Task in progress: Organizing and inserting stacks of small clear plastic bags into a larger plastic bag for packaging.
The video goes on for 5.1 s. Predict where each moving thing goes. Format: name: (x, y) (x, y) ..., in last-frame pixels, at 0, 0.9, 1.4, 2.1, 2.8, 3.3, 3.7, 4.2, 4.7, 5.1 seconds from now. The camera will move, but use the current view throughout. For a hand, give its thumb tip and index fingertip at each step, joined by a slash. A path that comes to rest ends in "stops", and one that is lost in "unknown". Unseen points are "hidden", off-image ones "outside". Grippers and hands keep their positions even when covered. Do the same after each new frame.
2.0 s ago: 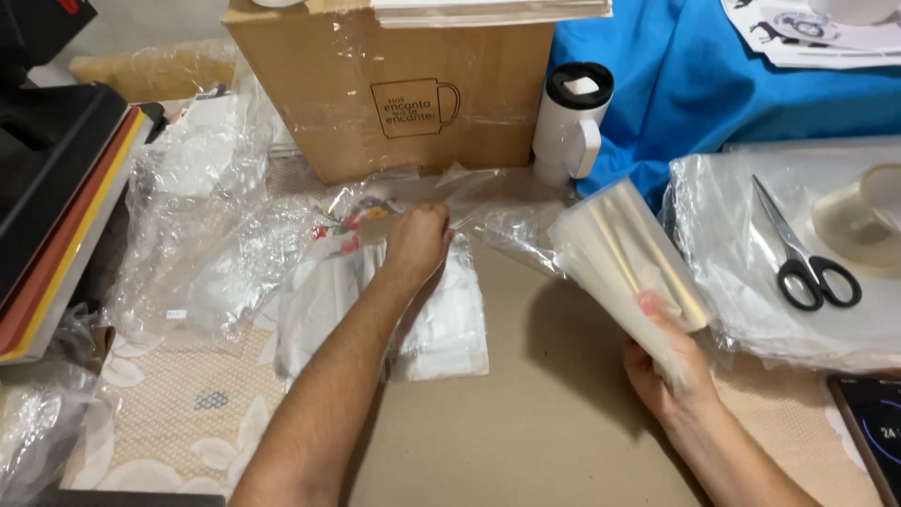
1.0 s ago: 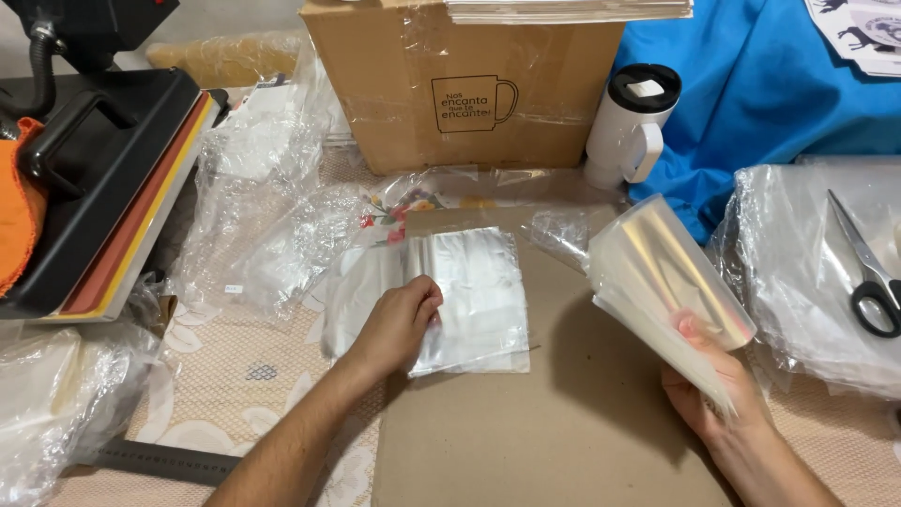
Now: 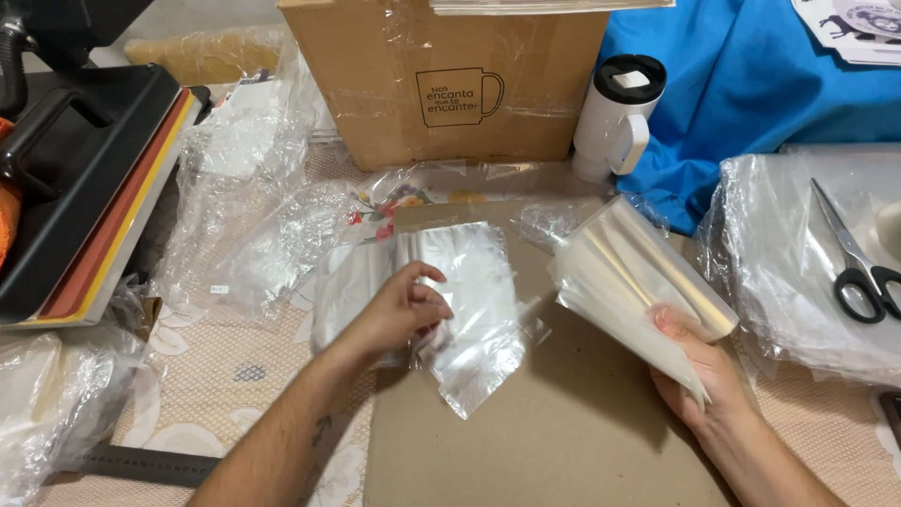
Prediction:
larger clear plastic packaging bag: (476, 345) (477, 323) (462, 313) (463, 326) (449, 311) (472, 366) (474, 329) (472, 319) (466, 315) (461, 315)
left hand: (441, 310)/(445, 284) (459, 266)/(451, 266) (464, 354)/(496, 317) (460, 309)/(425, 293) (409, 276)/(400, 200) (441, 287)/(428, 265) (468, 263)/(468, 279) (466, 381)/(507, 349) (462, 375)/(477, 372) (458, 367)/(479, 373)

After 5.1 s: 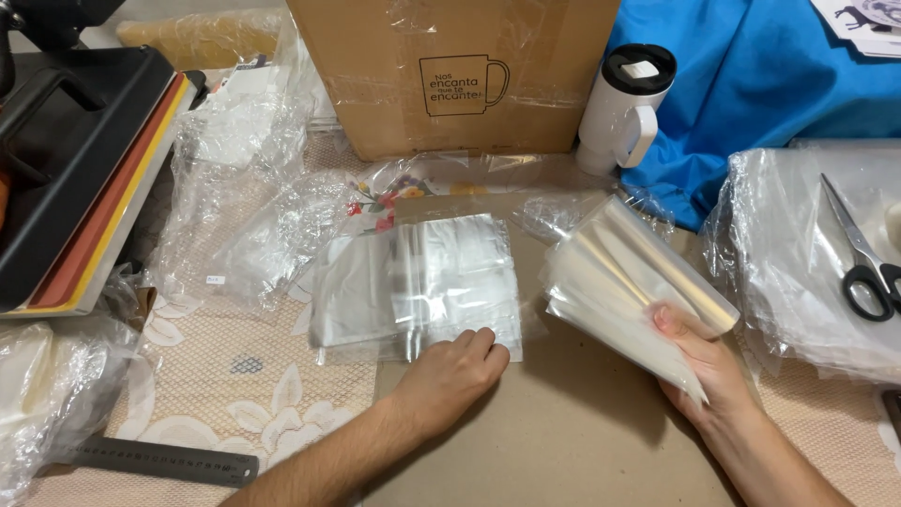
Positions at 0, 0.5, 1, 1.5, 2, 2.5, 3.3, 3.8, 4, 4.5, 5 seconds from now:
folded stack of small clear plastic bags: (636, 286) (605, 327) (582, 361) (594, 347) (562, 330) (573, 319) (600, 310) (600, 308) (599, 307) (591, 322) (577, 346)
larger clear plastic packaging bag: (462, 307) (450, 330) (454, 308) (454, 308) (454, 308) (454, 308) (457, 306) (458, 309) (452, 309) (449, 312) (467, 316)
left hand: (458, 360)/(479, 367) (491, 313)/(487, 310) (527, 339)/(531, 310) (521, 328)/(586, 299) (566, 305)/(565, 297) (611, 323)/(590, 304) (471, 391)/(484, 370) (453, 388)/(476, 383) (450, 384)/(477, 369) (471, 376)/(480, 381) (474, 371)/(475, 355)
right hand: (661, 317)/(652, 317) (638, 342)/(620, 315) (618, 369)/(600, 341) (624, 381)/(621, 336) (605, 430)/(611, 300) (607, 355)/(582, 319) (627, 348)/(613, 329) (628, 345)/(619, 334) (626, 344)/(616, 335) (617, 360)/(610, 351) (607, 389)/(611, 337)

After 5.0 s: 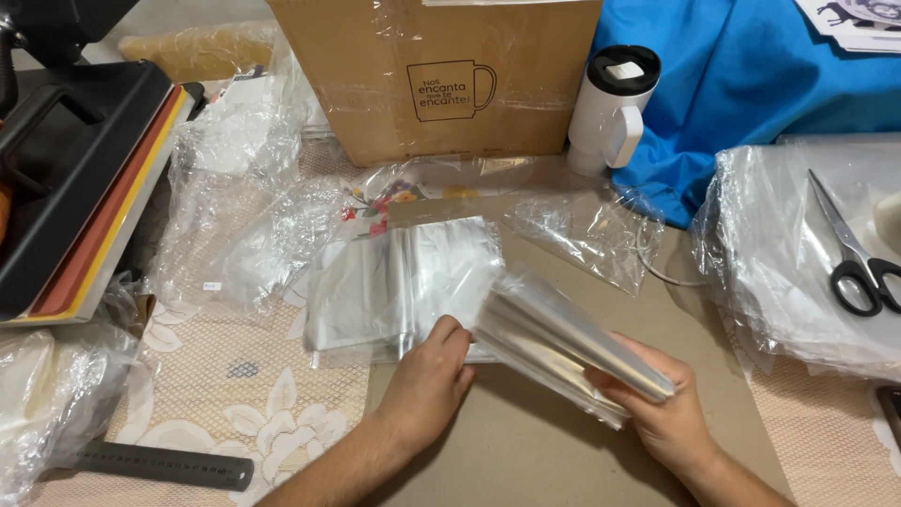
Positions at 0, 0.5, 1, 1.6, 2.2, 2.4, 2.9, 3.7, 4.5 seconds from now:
folded stack of small clear plastic bags: (567, 345) (552, 358) (542, 372) (544, 386) (554, 399) (555, 414) (548, 379) (572, 308) (475, 231)
larger clear plastic packaging bag: (458, 317) (489, 332) (503, 349) (513, 367) (523, 379) (523, 391) (519, 367) (532, 265) (448, 194)
left hand: (466, 371)/(467, 355) (462, 363)/(483, 290) (459, 354)/(499, 305) (439, 380)/(539, 324) (486, 356)/(545, 325) (531, 404)/(591, 373) (592, 465)/(613, 385) (617, 371)/(633, 255) (513, 252)/(481, 212)
right hand: (597, 388)/(601, 335) (580, 409)/(586, 360) (582, 404)/(560, 381) (580, 416)/(558, 391) (586, 441)/(568, 394) (582, 446)/(569, 400) (581, 422)/(579, 385) (595, 354)/(599, 306) (512, 271)/(517, 253)

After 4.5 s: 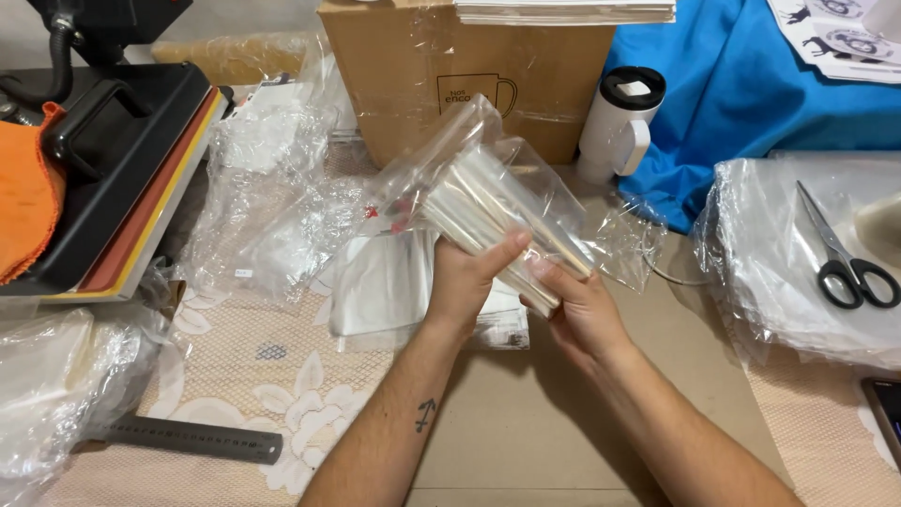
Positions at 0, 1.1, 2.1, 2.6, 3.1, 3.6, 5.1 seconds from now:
folded stack of small clear plastic bags: (500, 225) (518, 231) (484, 313) (439, 333) (433, 327) (442, 330) (477, 325)
larger clear plastic packaging bag: (479, 190) (500, 200) (487, 327) (442, 339) (451, 339) (455, 338) (486, 339)
left hand: (536, 243)/(505, 209) (540, 329)/(512, 308) (413, 345)/(447, 290) (390, 309)/(423, 295) (393, 313)/(430, 293) (422, 312)/(440, 297) (436, 364)/(454, 303)
right hand: (532, 264)/(536, 248) (552, 266)/(541, 261) (525, 342)/(506, 320) (479, 387)/(491, 312) (504, 374)/(491, 330) (495, 381)/(493, 317) (526, 329)/(503, 326)

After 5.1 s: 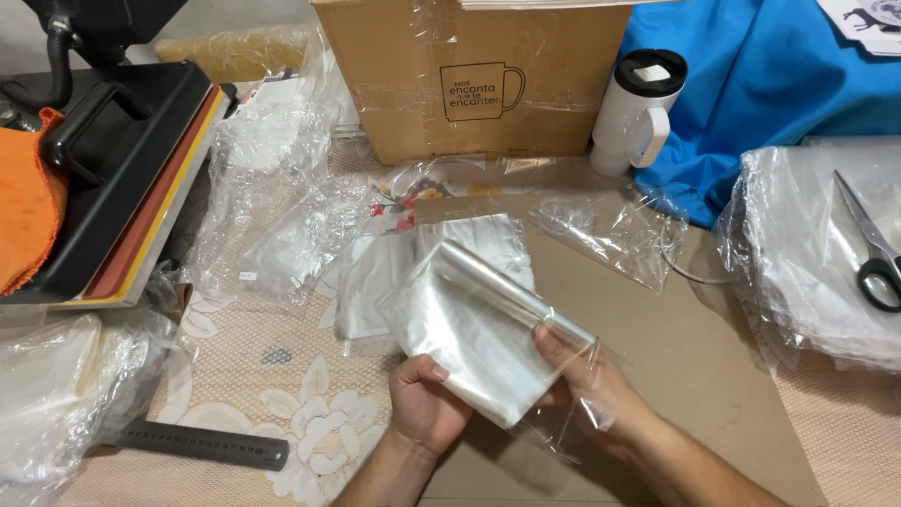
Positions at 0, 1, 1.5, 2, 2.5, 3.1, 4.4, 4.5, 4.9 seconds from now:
folded stack of small clear plastic bags: (486, 331) (498, 328) (508, 331) (505, 338) (444, 255) (497, 323) (515, 353) (513, 356) (490, 361)
larger clear plastic packaging bag: (496, 345) (505, 338) (529, 339) (526, 341) (465, 222) (504, 288) (534, 337) (528, 337) (493, 335)
left hand: (443, 373)/(462, 307) (456, 321)/(445, 290) (408, 322)/(427, 305) (466, 340)/(471, 319) (414, 289)/(416, 256) (452, 343)/(454, 320) (450, 313)/(471, 299) (443, 308)/(471, 308) (445, 296)/(470, 290)
right hand: (537, 336)/(513, 331) (564, 315)/(547, 314) (578, 309)/(546, 314) (554, 295)/(534, 300) (578, 232)/(567, 197) (510, 240)/(502, 246) (592, 350)/(605, 283) (587, 367)/(631, 282) (506, 341)/(517, 338)

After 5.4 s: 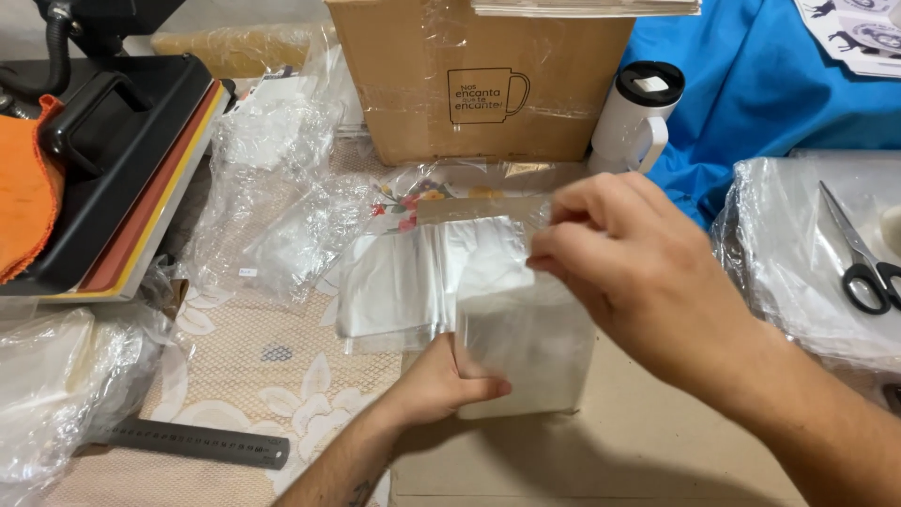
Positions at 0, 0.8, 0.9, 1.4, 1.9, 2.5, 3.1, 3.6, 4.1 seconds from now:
folded stack of small clear plastic bags: (521, 349) (488, 335) (485, 341) (482, 347) (499, 389) (501, 389) (515, 406) (510, 405) (491, 369)
larger clear plastic packaging bag: (521, 313) (524, 326) (522, 338) (531, 348) (526, 392) (545, 396) (556, 413) (548, 409) (533, 366)
left hand: (510, 388)/(511, 343) (456, 359)/(458, 316) (452, 363)/(458, 318) (445, 365)/(448, 318) (452, 383)/(463, 333) (452, 385)/(464, 339) (472, 402)/(485, 357) (469, 405)/(497, 360) (450, 375)/(457, 336)
right hand: (538, 253)/(545, 251) (676, 267)/(635, 280) (663, 322)/(615, 330) (676, 361)/(658, 350) (628, 429)/(574, 379) (624, 438)/(572, 394) (590, 435)/(530, 394) (596, 446)/(542, 389) (636, 394)/(609, 329)

